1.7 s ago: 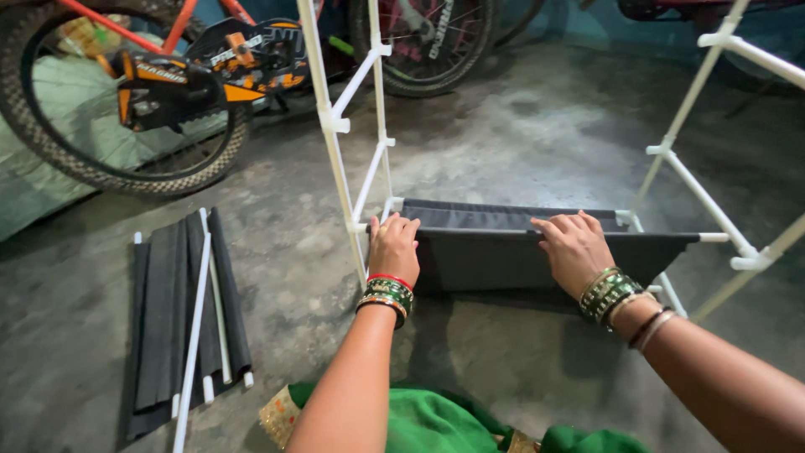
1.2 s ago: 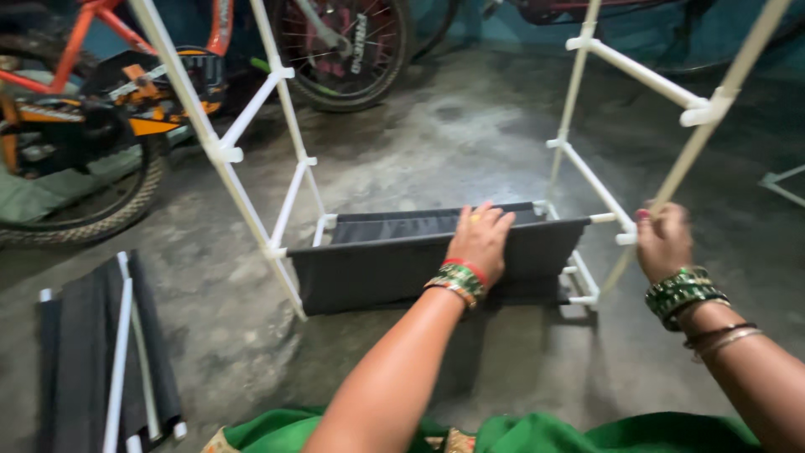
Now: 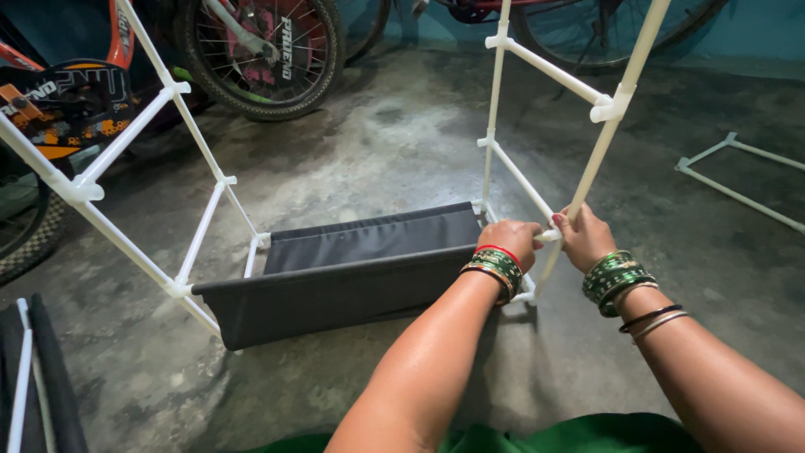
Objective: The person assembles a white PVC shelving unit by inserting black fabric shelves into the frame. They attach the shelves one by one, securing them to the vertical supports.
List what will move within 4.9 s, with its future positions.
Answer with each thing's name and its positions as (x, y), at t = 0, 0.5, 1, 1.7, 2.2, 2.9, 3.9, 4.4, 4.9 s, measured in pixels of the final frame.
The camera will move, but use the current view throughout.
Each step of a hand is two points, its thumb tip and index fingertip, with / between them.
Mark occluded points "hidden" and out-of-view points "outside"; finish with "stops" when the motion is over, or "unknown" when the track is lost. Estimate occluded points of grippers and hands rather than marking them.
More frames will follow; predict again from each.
black fabric shelf with rods: (352, 296) (352, 296) (355, 294) (355, 289) (379, 292) (368, 294) (368, 294) (358, 278) (355, 262)
white PVC ladder-like side frame: (522, 186) (525, 183) (526, 182) (524, 175) (516, 183) (514, 190) (511, 189) (520, 155) (520, 155)
left hand: (531, 241)/(539, 237) (532, 243)/(542, 236) (530, 243)/(531, 243) (528, 241)/(535, 239) (325, 252)/(318, 246) (146, 269)/(196, 255) (172, 298)/(178, 301) (458, 211)/(444, 201) (757, 201)/(731, 168)
right hand: (555, 215)/(561, 217) (556, 217)/(563, 216) (557, 217)/(561, 218) (557, 220)/(563, 214) (556, 216)/(561, 213) (583, 186)/(557, 199) (573, 208)/(547, 220) (648, 181)/(627, 190) outside

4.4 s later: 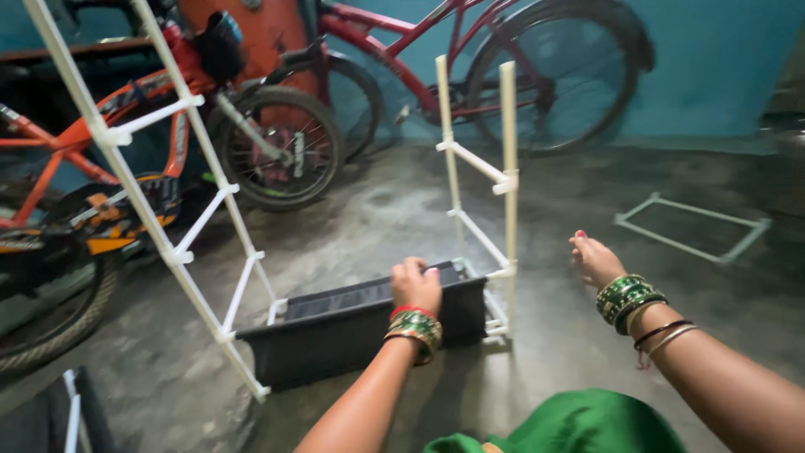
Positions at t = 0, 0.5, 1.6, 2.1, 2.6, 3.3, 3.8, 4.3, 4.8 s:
small rectangular white PVC frame: (692, 228) (692, 228) (692, 228) (692, 228) (674, 275) (789, 201) (737, 92) outside outside
left hand: (433, 267)/(421, 261) (637, 238)/(617, 217) (680, 298)/(656, 278) (667, 335)/(651, 314) (651, 334)/(651, 318) (664, 199)/(628, 197) (602, 66)/(589, 51) (523, 14)/outside (490, 26)/(477, 17)
right hand: (581, 234)/(572, 243) (716, 231)/(713, 235) (673, 316)/(705, 275) (677, 270)/(684, 237) (730, 326)/(737, 314) outside outside outside outside

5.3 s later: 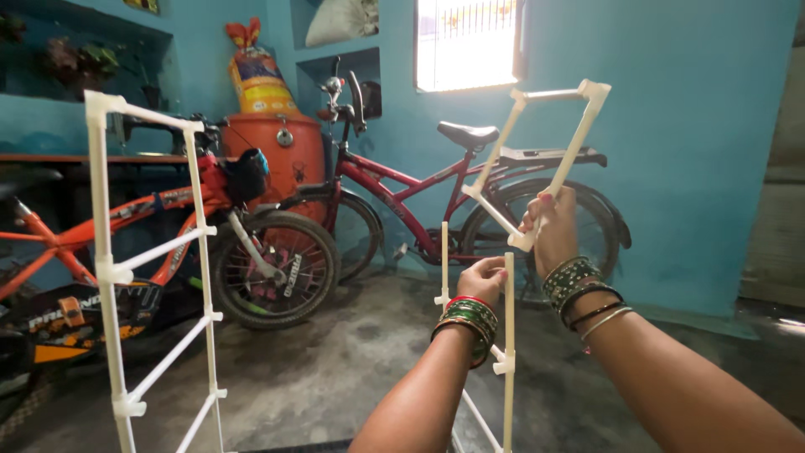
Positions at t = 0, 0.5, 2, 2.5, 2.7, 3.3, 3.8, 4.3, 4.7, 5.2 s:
small rectangular white PVC frame: (537, 161) (523, 174) (502, 171) (515, 174) (514, 173) (499, 168) (499, 168) (531, 172) (527, 177) (518, 177)
white PVC ladder-like side frame: (482, 409) (480, 417) (493, 435) (492, 430) (495, 432) (487, 400) (509, 354) (527, 370) (517, 366) (517, 367)
left hand: (506, 270)/(508, 259) (510, 272)/(510, 258) (544, 281)/(546, 265) (549, 292)/(555, 275) (543, 291)/(553, 275) (488, 254)/(464, 230) (475, 244)/(475, 226) (504, 243)/(489, 226) (484, 241)/(486, 228) (482, 239)/(486, 230)
right hand: (545, 194)/(543, 195) (538, 201)/(534, 204) (546, 211)/(548, 207) (555, 213)/(560, 208) (552, 210)/(557, 209) (538, 215)/(519, 210) (501, 204)/(497, 204) (491, 225)/(481, 205) (491, 225)/(481, 217) (492, 226)/(477, 224)

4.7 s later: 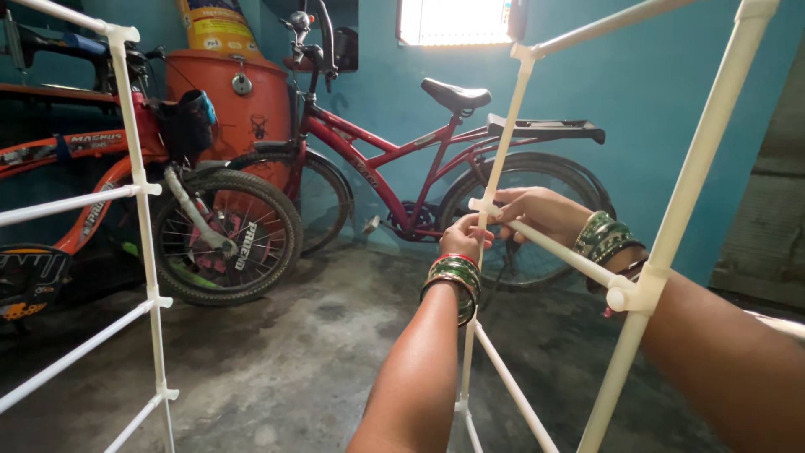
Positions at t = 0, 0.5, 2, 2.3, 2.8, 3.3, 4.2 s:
small rectangular white PVC frame: (604, 148) (593, 147) (607, 155) (608, 153) (587, 154) (576, 159) (573, 145)
left hand: (480, 233)/(484, 216) (479, 231)/(484, 219) (482, 233)/(490, 224) (483, 232)/(489, 222) (481, 236)/(484, 223) (483, 209)/(472, 191) (478, 202)/(485, 205)
right hand: (500, 215)/(485, 204) (501, 217)/(479, 213) (506, 231)/(491, 215) (505, 230)/(491, 214) (499, 235)/(507, 225) (496, 236)/(493, 234) (491, 234)/(479, 227)

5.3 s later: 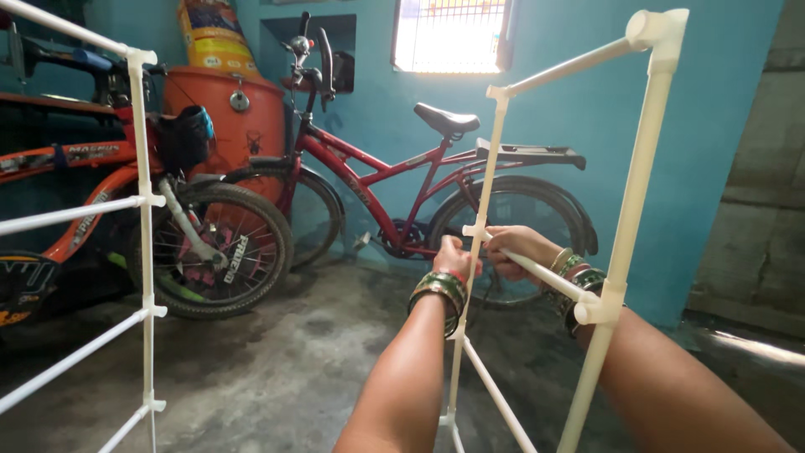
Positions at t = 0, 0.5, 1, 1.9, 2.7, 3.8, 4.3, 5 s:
small rectangular white PVC frame: (566, 170) (584, 167) (582, 173) (565, 172) (576, 164) (612, 198) (614, 237) (614, 237)
white PVC ladder-like side frame: (493, 390) (497, 395) (506, 407) outside stops
left hand: (467, 250)/(463, 243) (488, 265)/(481, 257) (481, 236)/(479, 229) (474, 238)/(461, 209) (532, 258)/(543, 250) (496, 285)/(446, 252) (311, 315)/(275, 281) (354, 432)/(332, 402)
right hand: (488, 245)/(479, 239) (496, 241)/(500, 242) (493, 254)/(488, 248) (539, 224)/(515, 237) (606, 281)/(565, 283) (535, 305)/(539, 267) (510, 354)/(513, 338) outside

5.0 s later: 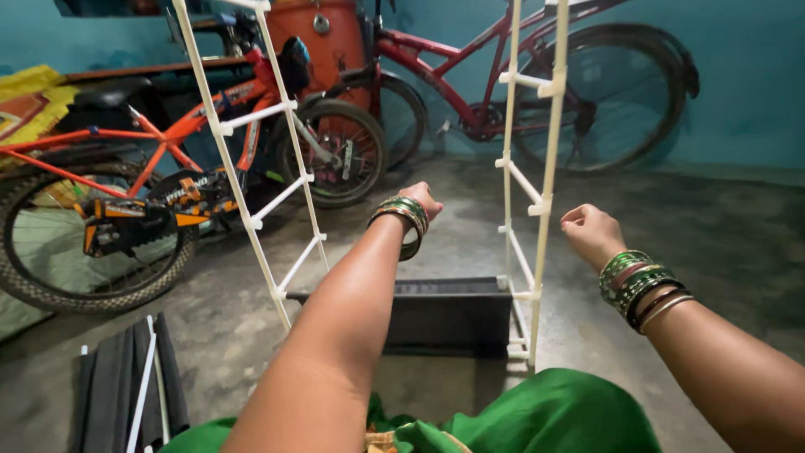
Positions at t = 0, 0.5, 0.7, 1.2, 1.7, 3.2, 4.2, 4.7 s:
black fabric shelf with rods: (428, 323) (401, 314) (399, 313) (403, 343) (414, 358) (423, 333) (394, 300) (395, 307)
left hand: (440, 207)/(426, 196) (388, 299)/(375, 291) (379, 298)/(369, 300) (373, 333)/(356, 330) (337, 352)/(324, 353) (366, 354)/(374, 342) (357, 295)/(350, 279) (331, 287)/(328, 286)
right hand: (566, 225)/(569, 223) (480, 311)/(485, 293) (477, 318)/(483, 305) (488, 341)/(510, 342) (503, 350)/(506, 349) (499, 331)/(497, 317) (483, 297)/(488, 289) (486, 299)/(488, 289)

